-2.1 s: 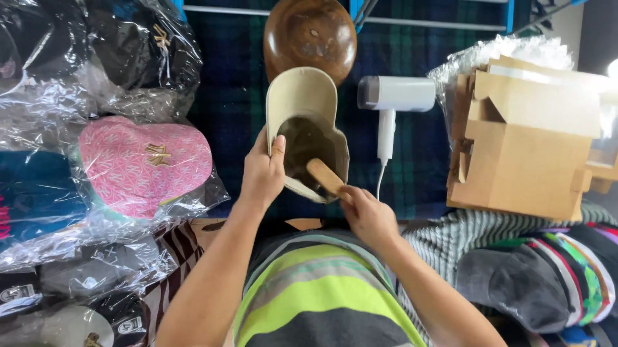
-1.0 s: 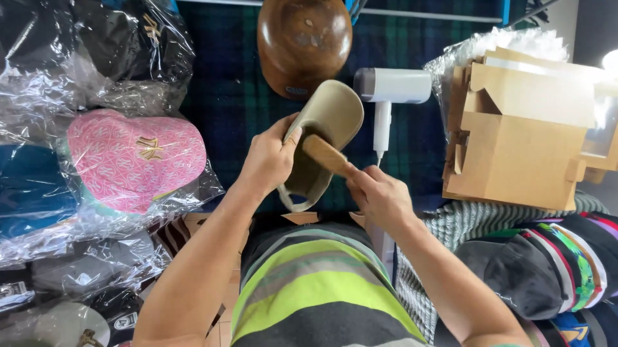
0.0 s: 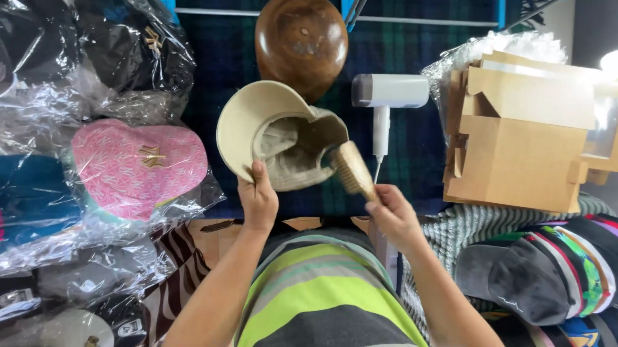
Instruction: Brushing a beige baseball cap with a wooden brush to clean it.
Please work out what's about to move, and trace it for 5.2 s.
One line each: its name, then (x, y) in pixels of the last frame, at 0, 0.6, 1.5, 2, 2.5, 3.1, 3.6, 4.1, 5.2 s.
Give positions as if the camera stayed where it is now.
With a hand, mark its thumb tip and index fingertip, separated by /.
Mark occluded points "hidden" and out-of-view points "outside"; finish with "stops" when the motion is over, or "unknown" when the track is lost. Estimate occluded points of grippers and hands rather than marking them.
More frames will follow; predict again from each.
beige baseball cap: (280, 137) (287, 151) (293, 142) (298, 145) (301, 143) (307, 136) (305, 146) (287, 128) (281, 147)
wooden brush: (354, 171) (330, 162) (298, 181) (333, 159) (300, 169) (317, 163) (308, 184) (322, 159) (384, 118)
left hand: (259, 161)/(249, 144) (260, 171)/(253, 155) (270, 170)/(263, 155) (273, 177)/(255, 157) (277, 168)/(264, 147) (280, 163)/(263, 138) (282, 167)/(263, 139) (259, 144)/(239, 115) (259, 163)/(250, 145)
right hand: (369, 204)/(368, 190) (333, 182)/(338, 182) (313, 208)/(313, 208) (338, 182)/(343, 183) (315, 201)/(307, 202) (330, 196)/(322, 195) (329, 192)/(320, 197) (333, 187)/(342, 182) (363, 158)/(366, 148)

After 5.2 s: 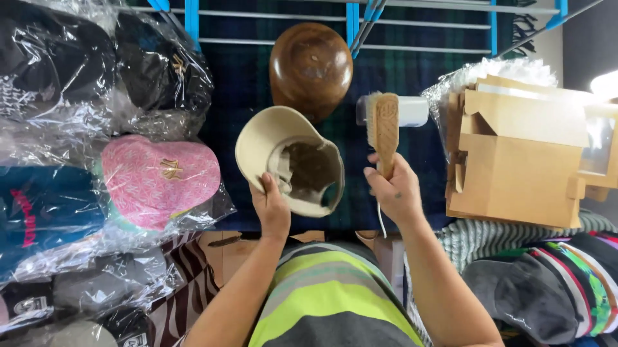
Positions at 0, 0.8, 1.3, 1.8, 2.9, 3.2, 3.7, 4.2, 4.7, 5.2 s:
beige baseball cap: (289, 160) (311, 194) (316, 180) (313, 187) (314, 182) (317, 191) (309, 188) (310, 149) (288, 140) (314, 139)
wooden brush: (384, 133) (280, 146) (316, 189) (344, 173) (329, 188) (324, 192) (335, 127) (383, 80) (316, 162) (305, 185)
left hand: (269, 174)/(260, 157) (282, 184)/(280, 178) (285, 203)/(284, 191) (279, 198)/(282, 186) (279, 191)/(291, 177) (288, 193)/(299, 178) (300, 149)/(298, 159) (299, 199)/(251, 149) (271, 154)/(274, 143) (287, 154)/(273, 128)
right hand: (365, 170)/(368, 161) (303, 180)/(310, 157) (332, 206)/(332, 198) (350, 185)/(358, 183) (345, 204)/(343, 197) (337, 215)/(336, 204) (343, 169)/(349, 144) (346, 123)/(360, 127) (340, 192)/(335, 173) (318, 208)/(316, 192)

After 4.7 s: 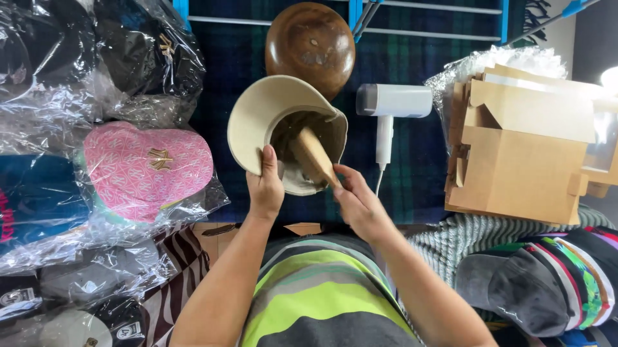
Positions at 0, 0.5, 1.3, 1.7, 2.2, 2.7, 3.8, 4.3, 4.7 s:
beige baseball cap: (286, 133) (314, 134) (319, 158) (302, 165) (308, 175) (318, 184) (306, 148) (301, 166) (300, 181)
wooden brush: (316, 157) (304, 179) (316, 170) (357, 165) (332, 139) (401, 126) (296, 198) (376, 172) (364, 181)
left hand: (268, 148)/(271, 136) (285, 149)/(271, 122) (291, 143)/(294, 133) (277, 162)/(270, 152) (302, 190)/(287, 170) (284, 197)/(280, 167) (277, 181)/(285, 179) (259, 178)/(270, 176) (253, 187)/(270, 181)
right hand: (339, 189)/(334, 169) (316, 204)/(315, 186) (338, 193)/(328, 175) (377, 195)/(379, 171) (341, 163)/(347, 160) (396, 153)/(391, 166) (316, 220)/(328, 219) (385, 195)/(383, 204) (338, 222)/(352, 222)

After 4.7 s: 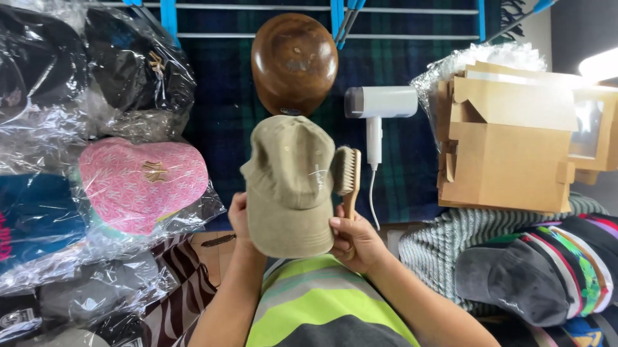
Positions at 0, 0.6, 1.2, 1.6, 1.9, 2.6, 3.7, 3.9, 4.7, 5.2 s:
beige baseball cap: (290, 185) (273, 202) (257, 200) (299, 164) (301, 144) (290, 76) (298, 145) (297, 143) (302, 145) (299, 158)
wooden brush: (350, 180) (317, 162) (347, 149) (347, 159) (348, 172) stops
brown wooden hat block: (295, 64) (295, 64) (295, 64) (295, 64) (295, 64) (271, 28) hidden hidden hidden hidden
left hand: (244, 195)/(261, 187) (247, 195)/(260, 187) (248, 188)/(259, 178) (251, 173)/(261, 162) (277, 133)/(283, 115) (262, 35)/(254, 36) (259, 93)/(251, 108) (254, 118)/(258, 126) (254, 175)/(255, 173) (262, 196)/(263, 197)
right hand: (329, 223)/(343, 222) (332, 188)/(342, 188) (349, 173)/(362, 157) (353, 131)/(337, 128) (334, 97)/(332, 103) (314, 24)/(313, 27) (329, 98)/(330, 97) (331, 115)/(328, 113) (355, 113)/(354, 115) (328, 192)/(332, 184)

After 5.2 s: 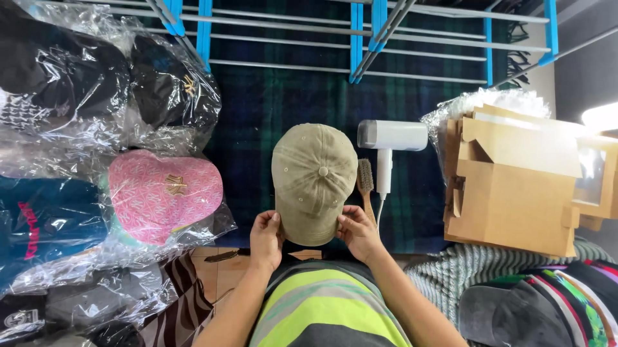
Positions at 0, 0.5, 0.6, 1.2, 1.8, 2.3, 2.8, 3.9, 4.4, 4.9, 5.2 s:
wooden brush: (366, 188) (366, 188) (366, 188) (366, 188) (366, 188) (364, 174) (369, 182) (364, 192) (366, 157) (343, 123) (366, 154)
left hand: (275, 215)/(276, 216) (300, 137)/(304, 122) (293, 132)/(300, 126) (293, 127)/(298, 130) (272, 160)/(273, 149) (270, 187)/(264, 186) (280, 216)/(282, 212) (318, 204)/(271, 164) (298, 220)/(282, 202) (320, 188)/(289, 155) (317, 188)/(288, 155)
right hand: (339, 216)/(343, 209) (340, 138)/(331, 126) (337, 133)/(324, 125) (342, 135)/(329, 137) (361, 158)/(353, 144) (358, 197)/(370, 191) (377, 213)/(378, 203) (366, 214)/(359, 218) (368, 179)/(362, 183) (362, 147)/(362, 158) (376, 174)/(370, 183)

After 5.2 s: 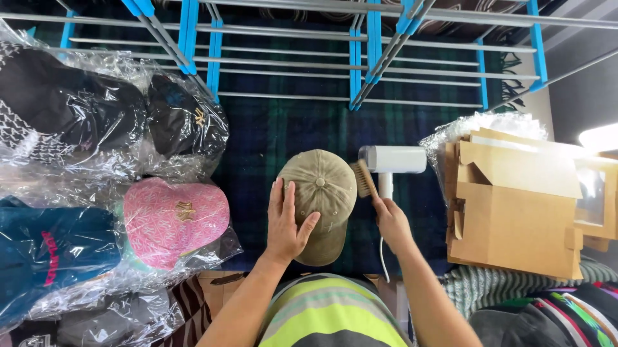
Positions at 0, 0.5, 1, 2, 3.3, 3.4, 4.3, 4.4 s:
wooden brush: (365, 181) (372, 197) (365, 191) (312, 180) (327, 153) (324, 174) (259, 180) (275, 198)
left hand: (320, 214)/(292, 183) (319, 216)/(290, 182) (319, 217)/(289, 183) (323, 210)/(306, 182) (312, 178)/(311, 159) (313, 192)/(314, 170) (259, 200)/(249, 183) (277, 218)/(266, 198)
right hand: (377, 199)/(372, 207) (379, 223)/(372, 223) (376, 219)/(373, 218) (319, 228)/(324, 208) (317, 213)/(332, 189) (318, 217)/(332, 192) (329, 197)/(344, 170) (330, 202)/(344, 174)

